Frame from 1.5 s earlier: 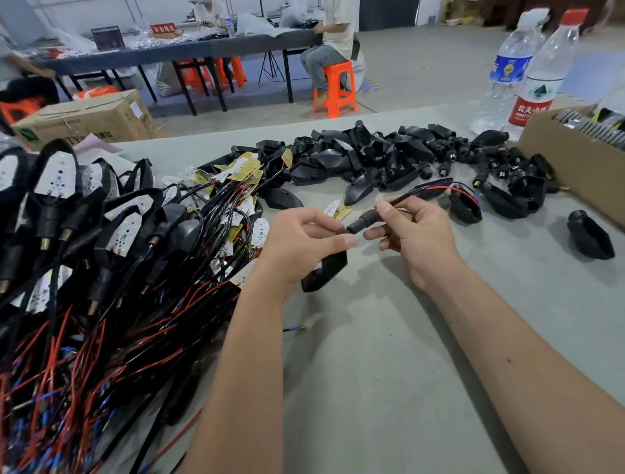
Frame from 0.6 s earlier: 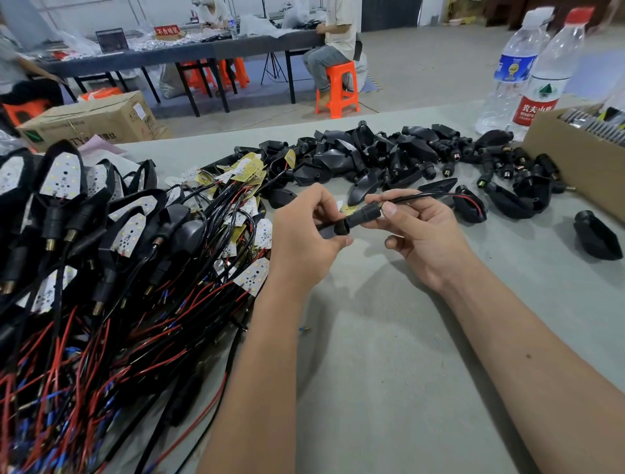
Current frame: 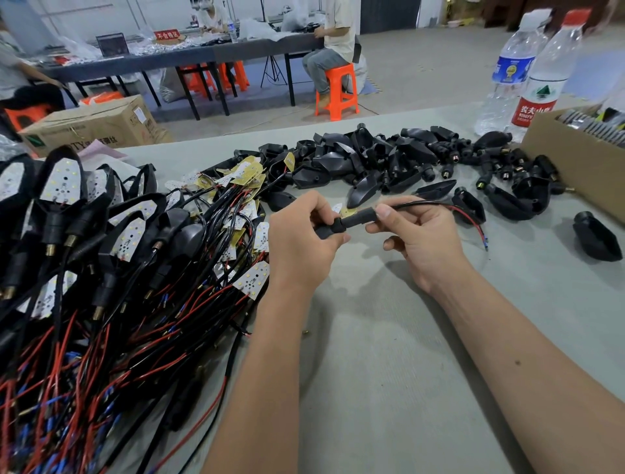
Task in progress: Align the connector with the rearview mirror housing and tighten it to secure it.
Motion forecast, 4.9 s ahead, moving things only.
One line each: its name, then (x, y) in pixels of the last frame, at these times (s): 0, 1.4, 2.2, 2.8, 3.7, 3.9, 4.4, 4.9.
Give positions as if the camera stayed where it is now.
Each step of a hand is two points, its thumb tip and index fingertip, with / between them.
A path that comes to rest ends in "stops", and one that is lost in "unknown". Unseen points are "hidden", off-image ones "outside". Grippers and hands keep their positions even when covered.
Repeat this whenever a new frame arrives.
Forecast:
black mirror housing: (325, 231) (348, 234) (351, 210) (341, 200) (363, 200) (362, 211) (359, 213) (356, 216)
black connector with brass tip: (359, 218) (385, 219) (391, 204) (380, 202) (398, 203) (393, 208) (390, 209) (391, 212)
cable with white LED board: (418, 203) (432, 200) (445, 200) (446, 205) (453, 206) (454, 199) (450, 203) (453, 206)
left hand: (350, 241)/(329, 226) (339, 235)/(327, 234) (323, 221)/(319, 220) (321, 203)/(320, 203) (335, 212)/(328, 214) (330, 213)/(327, 214) (343, 217)/(338, 217) (345, 218)/(329, 218)
right hand: (376, 209)/(378, 206) (395, 202)/(396, 211) (415, 189)/(414, 203) (406, 190)/(419, 201) (402, 195)/(410, 200) (397, 199)/(404, 199) (394, 198)/(400, 201) (397, 198)/(399, 205)

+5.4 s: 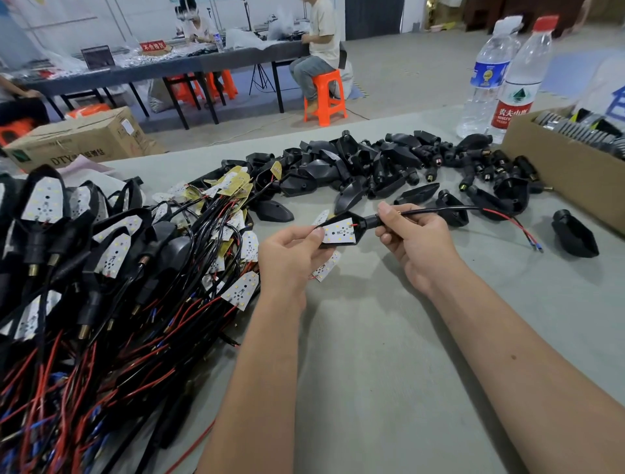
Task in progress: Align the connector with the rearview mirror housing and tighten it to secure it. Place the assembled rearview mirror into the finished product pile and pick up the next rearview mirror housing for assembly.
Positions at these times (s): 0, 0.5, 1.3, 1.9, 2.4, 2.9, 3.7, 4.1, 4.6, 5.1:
black mirror housing: (342, 230) (329, 228) (308, 227) (87, 138) (19, 188) (22, 192) stops
black connector with brass tip: (373, 221) (365, 217) (345, 230) (58, 183) (34, 214) (14, 240) stops
cable with white LED board: (432, 209) (423, 198) (400, 238) (50, 247) outside outside stops
black mirror housing: (272, 211) (272, 211) (272, 211) (272, 211) (272, 211) (264, 217) (339, 235) (356, 258) stops
cable with white LED board: hidden hidden hidden hidden hidden hidden hidden hidden (339, 208) (397, 214)
left hand: (321, 234)/(321, 236) (311, 234)/(304, 236) (278, 211)/(279, 227) outside/(23, 260) outside (227, 233)/(234, 217) (251, 255)/(255, 234) (249, 259)/(249, 249) (346, 187)/(335, 182) (350, 245)/(330, 262)
right hand: (377, 206)/(383, 214) (393, 200)/(382, 212) (350, 239)/(353, 231) (35, 196)/(88, 182) outside (262, 225)/(257, 208) (357, 207)/(361, 239) (370, 203)/(371, 208) (303, 256)/(303, 269) (411, 179)/(406, 196)

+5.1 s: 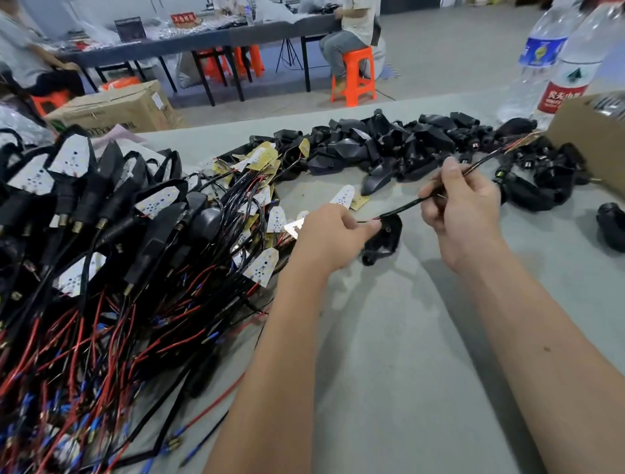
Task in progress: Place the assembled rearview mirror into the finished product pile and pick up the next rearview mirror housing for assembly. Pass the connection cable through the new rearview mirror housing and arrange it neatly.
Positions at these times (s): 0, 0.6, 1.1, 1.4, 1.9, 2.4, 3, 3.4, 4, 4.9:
black mirror housing: (383, 237) (362, 224) (361, 212) (372, 212) (345, 213) (353, 196) (365, 205) (372, 197) (462, 198) (418, 191)
cable with white LED board: (430, 196) (443, 201) (447, 197) (427, 187) (440, 190) (439, 188) (419, 189) (413, 185) (344, 211) (360, 209)
left hand: (378, 225)/(356, 241) (347, 246)/(344, 236) (344, 244)/(337, 227) (355, 238)/(345, 227) (335, 233)/(319, 225) (345, 223)/(326, 218) (351, 230)/(339, 217) (342, 214)/(343, 211) (267, 223)/(272, 221) (356, 213)/(364, 216)
right hand: (448, 161)/(441, 178) (462, 173)/(459, 174) (461, 176)/(459, 182) (398, 187)/(403, 189) (409, 192)/(409, 199) (404, 192)/(404, 203) (379, 207)/(384, 205) (388, 182)/(408, 196) (474, 167)/(444, 193) (452, 157)/(404, 189)

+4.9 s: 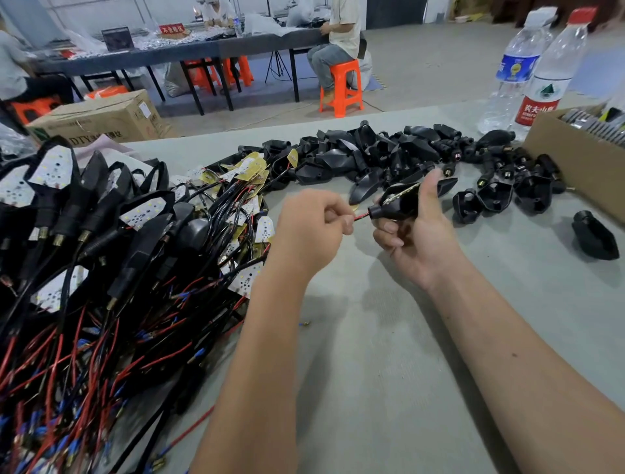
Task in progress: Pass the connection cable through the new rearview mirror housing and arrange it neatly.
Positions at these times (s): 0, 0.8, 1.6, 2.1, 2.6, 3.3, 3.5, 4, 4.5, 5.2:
black mirror housing: (402, 201) (395, 211) (391, 214) (390, 210) (396, 212) (397, 209) (395, 212) (399, 212) (400, 220) (391, 261)
cable with white LED board: (347, 219) hidden (325, 258) (320, 238) (347, 230) (332, 233) (335, 234) (327, 238) (317, 198) (335, 258)
left hand: (343, 223)/(351, 226) (373, 218)/(369, 210) (352, 222)/(341, 227) (310, 247)/(315, 245) (340, 238)/(343, 234) (320, 241)/(324, 244) (325, 239)/(328, 242) (317, 239)/(314, 246) (217, 161)/(272, 169) (361, 171)/(361, 182)
right hand: (434, 168)/(388, 199) (384, 184)/(380, 203) (390, 186)/(377, 208) (400, 187)/(372, 206) (404, 185)/(389, 206) (399, 185)/(393, 203) (394, 188)/(388, 205) (391, 194)/(392, 206) (388, 205)/(393, 213) (393, 260)/(400, 259)

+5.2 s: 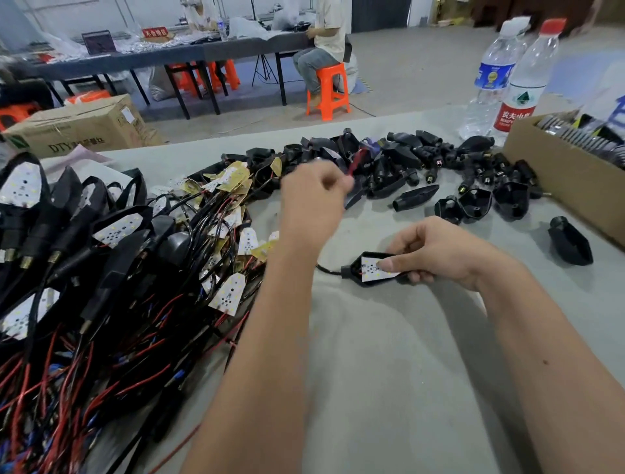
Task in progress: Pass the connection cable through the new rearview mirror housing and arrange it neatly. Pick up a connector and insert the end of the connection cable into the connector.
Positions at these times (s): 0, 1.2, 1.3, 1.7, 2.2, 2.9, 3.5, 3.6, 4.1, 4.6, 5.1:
black mirror housing: (376, 269) (408, 349) (408, 349) (408, 349) (408, 349) (408, 349) (408, 349) (408, 349) (411, 368) (409, 383) (426, 411)
cable with white LED board: (320, 268) (322, 315) (319, 318) (314, 317) (317, 316) (321, 310) (332, 304) (335, 309) (367, 275) (354, 279) (355, 308)
black connector with brass tip: hidden (389, 185) (374, 208) (362, 223) (357, 224) (367, 216) (358, 225) (352, 229) (390, 211) (362, 233) (380, 219)
left hand: (344, 180)/(345, 191) (350, 220)/(350, 225) (344, 223)/(340, 231) (344, 231)/(342, 238) (338, 235)/(332, 226) (341, 230)/(343, 229) (344, 225)/(336, 224) (339, 220)/(331, 219) (366, 232)/(360, 232) (349, 223)/(349, 211) (348, 246)/(362, 241)
right hand: (377, 268)/(385, 267) (401, 182)/(392, 180) (382, 204)/(378, 202) (372, 214)/(369, 214) (364, 221)/(371, 211) (379, 201)/(378, 204) (361, 213)/(354, 221) (354, 218)/(348, 223) (397, 194)/(394, 201) (355, 216)/(362, 229) (385, 200)/(386, 214)

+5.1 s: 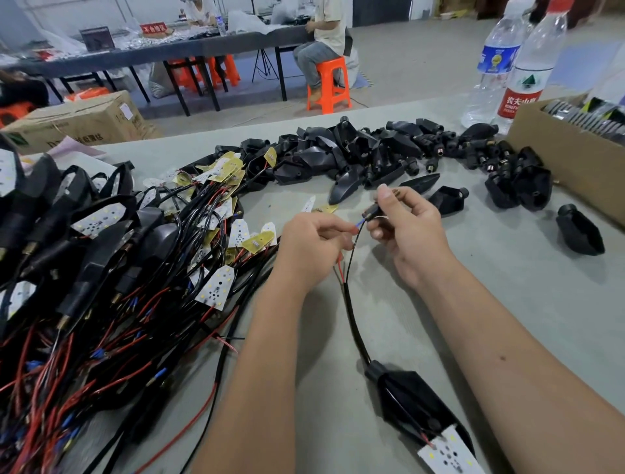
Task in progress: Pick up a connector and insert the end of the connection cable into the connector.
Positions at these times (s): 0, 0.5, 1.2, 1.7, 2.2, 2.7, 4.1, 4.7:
cable with white LED board: (349, 303) (349, 296) (349, 302) (350, 302) (350, 303) (356, 300) (350, 296) (333, 303)
black connector with brass tip: (374, 209) (378, 207) (375, 207) (374, 207) (373, 204) (372, 205) (392, 200) (387, 200)
left hand: (341, 238)/(355, 233) (343, 222)/(346, 231) (343, 227)/(348, 238) (353, 216)/(355, 232) (350, 217)/(355, 232) (357, 212)/(362, 224) (326, 208)/(339, 216) (354, 222)/(342, 219)
right hand: (379, 188)/(380, 204) (386, 185)/(381, 199) (382, 187)/(376, 199) (380, 187)/(375, 197) (378, 187)/(372, 193) (379, 188)/(371, 192) (401, 184)/(395, 194) (399, 182)/(388, 194)

